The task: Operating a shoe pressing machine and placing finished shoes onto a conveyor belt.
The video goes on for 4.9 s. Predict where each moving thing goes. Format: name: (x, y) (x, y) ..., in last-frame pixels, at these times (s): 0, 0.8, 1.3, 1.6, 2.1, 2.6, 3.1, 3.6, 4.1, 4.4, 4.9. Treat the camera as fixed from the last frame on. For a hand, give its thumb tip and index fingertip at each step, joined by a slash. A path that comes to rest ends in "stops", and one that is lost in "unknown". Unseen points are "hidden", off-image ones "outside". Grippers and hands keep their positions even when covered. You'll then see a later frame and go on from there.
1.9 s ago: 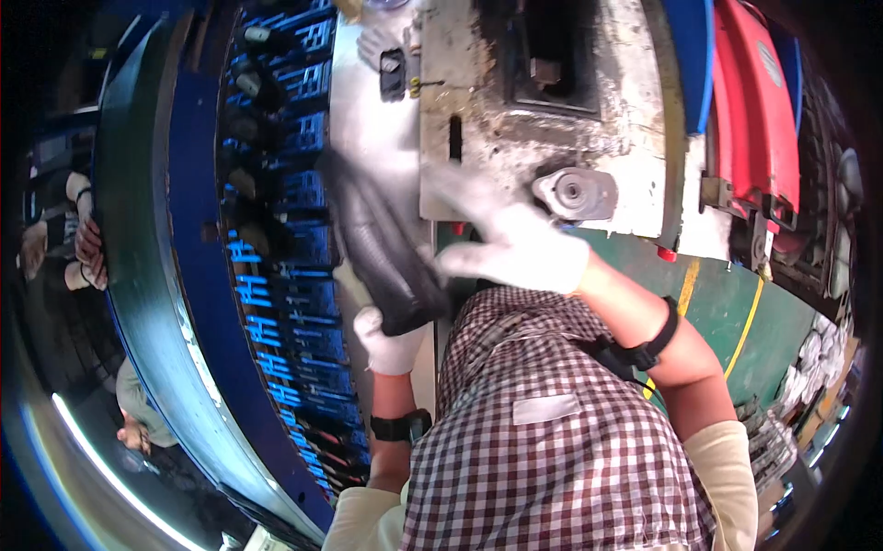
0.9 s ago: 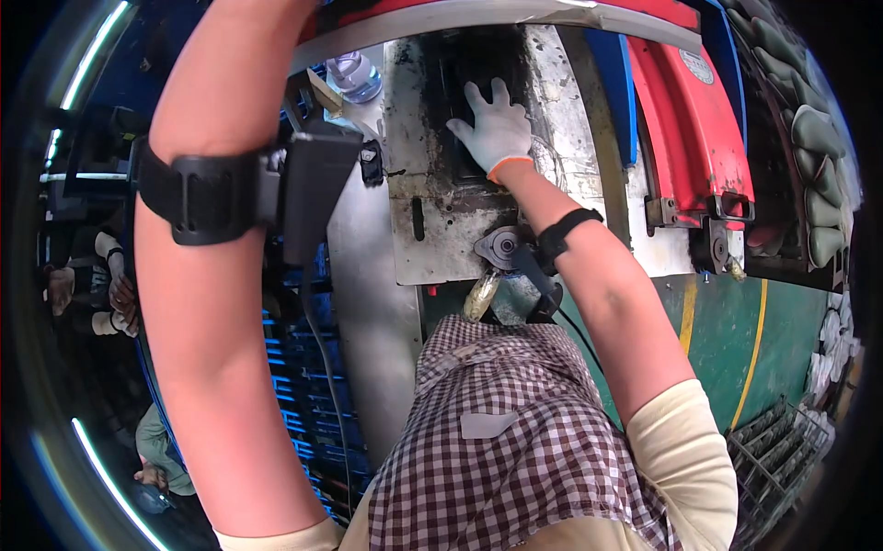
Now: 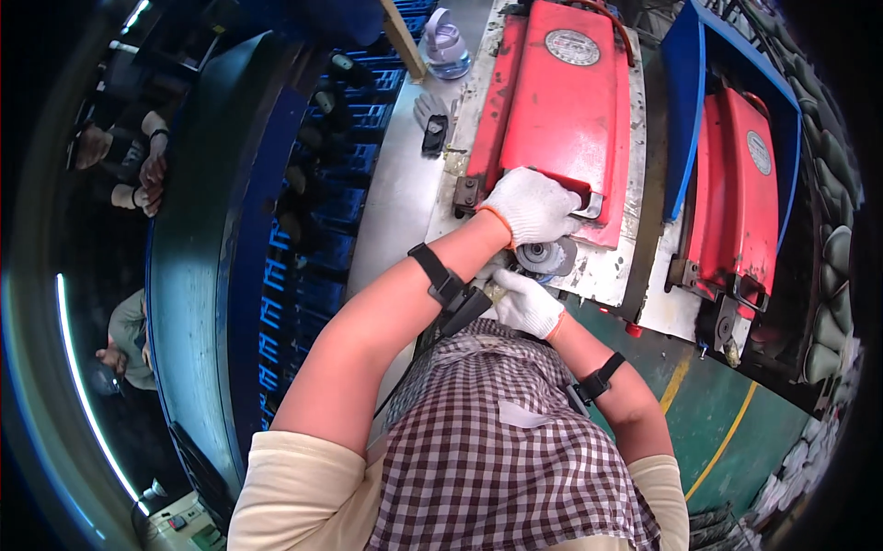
red press lid with black handle: (734, 200) (734, 200) (738, 188) (779, 190) (790, 123) stops
black shoe on a green last: hidden hidden hidden hidden (705, 244) (572, 299) (461, 319) (392, 289) (374, 303) (317, 287) hidden
left hand: (573, 226)/(555, 214) (695, 300)/(719, 273) (746, 309)/(778, 286) (834, 270)/(852, 243) (675, 162)/(657, 131) (553, 299)/(517, 214) (381, 315)/(362, 284) (345, 303)/(380, 269) (353, 304)/(365, 294) (309, 275)/(304, 277) (351, 307)/(322, 304)
right hand: (498, 274)/(473, 277) (735, 341)/(731, 338) (705, 346)/(713, 330) (711, 231)/(736, 209) (744, 294)/(718, 259) (645, 315)/(598, 280) (543, 275)/(514, 270) (422, 263)/(402, 285) (489, 275)/(479, 249) (547, 263)/(540, 237) (545, 264)/(540, 240)

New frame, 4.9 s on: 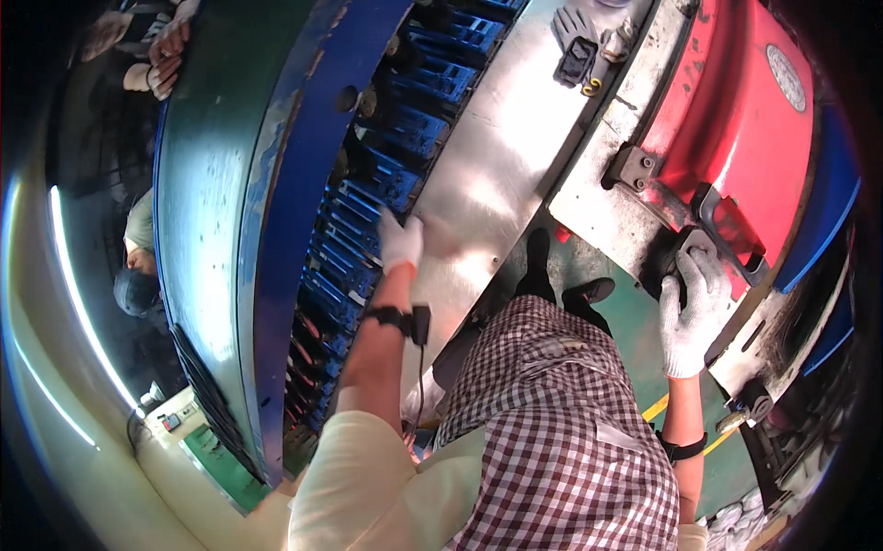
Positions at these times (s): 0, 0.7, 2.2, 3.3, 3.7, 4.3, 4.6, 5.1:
black shoe on a green last: hidden hidden hidden hidden (343, 206) (397, 254) (585, 225) (803, 341)
left hand: (409, 219)/(373, 207) (464, 292)/(430, 256) (471, 294)/(429, 258) (337, 222)/(347, 231) (314, 199)/(330, 198) (384, 287)/(405, 263) (534, 346)/(558, 264) unknown
right hand: (674, 282)/(685, 257) (675, 284)/(683, 255) (680, 284)/(684, 263) (687, 290)/(689, 263) (699, 307)/(700, 278) (686, 296)/(689, 268) (660, 332)/(701, 272) (792, 352)/(818, 341)

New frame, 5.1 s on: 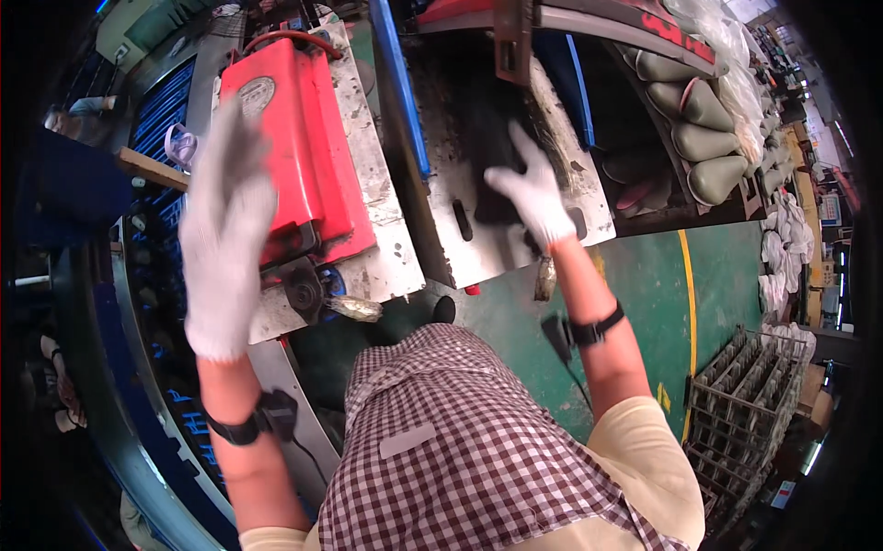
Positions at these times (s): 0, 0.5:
black shoe on a green last: (494, 152) (492, 104)
left hand: (266, 168)/(230, 104) outside
right hand: (489, 175)/(515, 123) (487, 132)/(504, 88)

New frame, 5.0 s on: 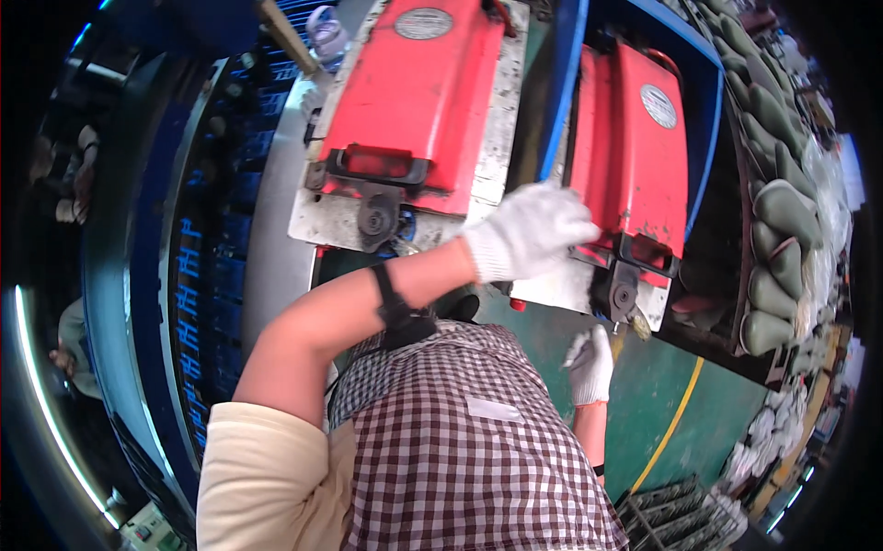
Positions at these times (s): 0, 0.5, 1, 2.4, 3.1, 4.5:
metal locking clamp with brass lever: (377, 220) (390, 226) (412, 237) stops
left hand: (558, 241)/(583, 228) (435, 196)/(405, 182) (421, 194)/(422, 188) (417, 196)/(417, 192) (410, 189)/(398, 183) (214, 261)/(221, 261)
right hand: (600, 326)/(588, 330) (396, 250)/(402, 232) (412, 250)/(412, 239) (405, 250)/(410, 244) (351, 280)/(371, 285) (375, 215)/(371, 194)

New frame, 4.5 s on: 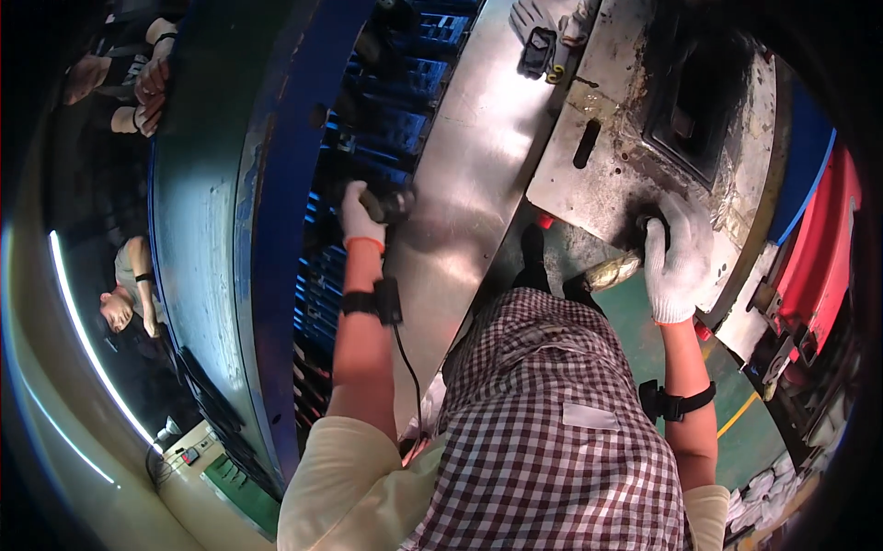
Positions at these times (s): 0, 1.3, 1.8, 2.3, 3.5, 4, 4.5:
metal locking clamp with brass lever: (655, 227) (655, 227) (655, 227) (655, 227) (665, 245) (673, 240) (673, 240)
dark locking clamp with brass lever: (775, 361) (775, 361) (775, 361) (775, 361) (775, 361) (767, 350) (760, 344)
black shoe on a last: hidden (378, 230) (704, 102) (698, 95) hidden hidden hidden
left hand: (356, 183)/(363, 182) (369, 282)/(396, 239) (624, 53)/outside unknown
right hand: (658, 221)/(665, 197) (624, 234)/(625, 211) (695, 114)/(734, 87) (665, 110)/(699, 82) (626, 266)/(608, 287) (784, 365)/(785, 360) (776, 359)/(771, 355)

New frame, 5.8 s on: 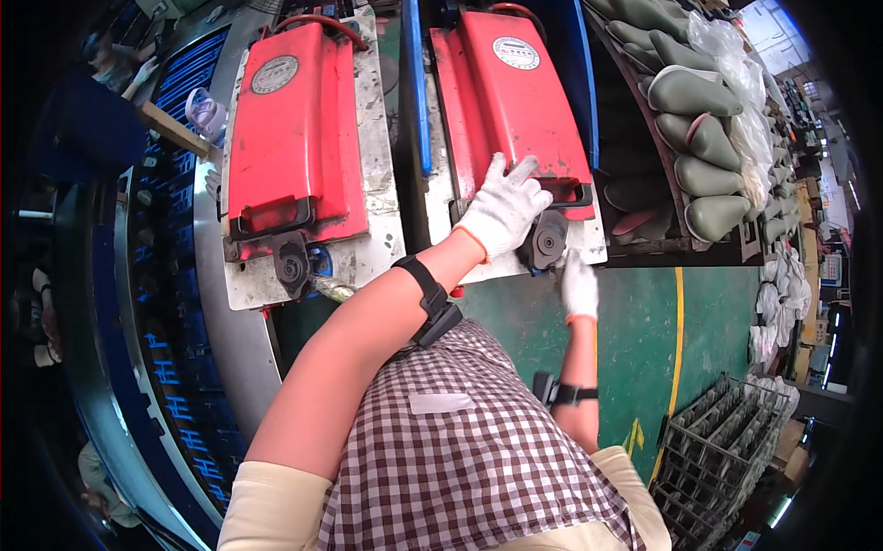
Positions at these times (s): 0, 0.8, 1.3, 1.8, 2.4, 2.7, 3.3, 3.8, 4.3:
red press lid with black handle: (513, 110) (617, 71) (583, 11) (583, 11) (583, 11) (583, 11) hidden hidden hidden
metal locking clamp with brass lever: (292, 264) (292, 264) (292, 264) (292, 264) (292, 264) (292, 264) (292, 264) (320, 261) (317, 262)
black shoe on a green last: hidden (525, 126) (449, 191) (310, 305) (225, 337) (213, 357) (176, 350) hidden hidden
left hand: (530, 210)/(541, 198) (639, 42)/(672, 13) (311, 134)/(316, 118) (235, 308)/(223, 266) (177, 359)/(198, 321) (213, 376)/(224, 349) (178, 360)/(171, 365) (272, 364)/(239, 347) (267, 366)/(239, 342)
right hand: (573, 250)/(570, 261) (500, 155)/(530, 118) (516, 223)/(484, 201) (402, 283)/(369, 275) (240, 314)/(241, 331) (222, 357)/(224, 347) (337, 271)/(321, 254) (355, 280)/(359, 257) (348, 282)/(351, 259)

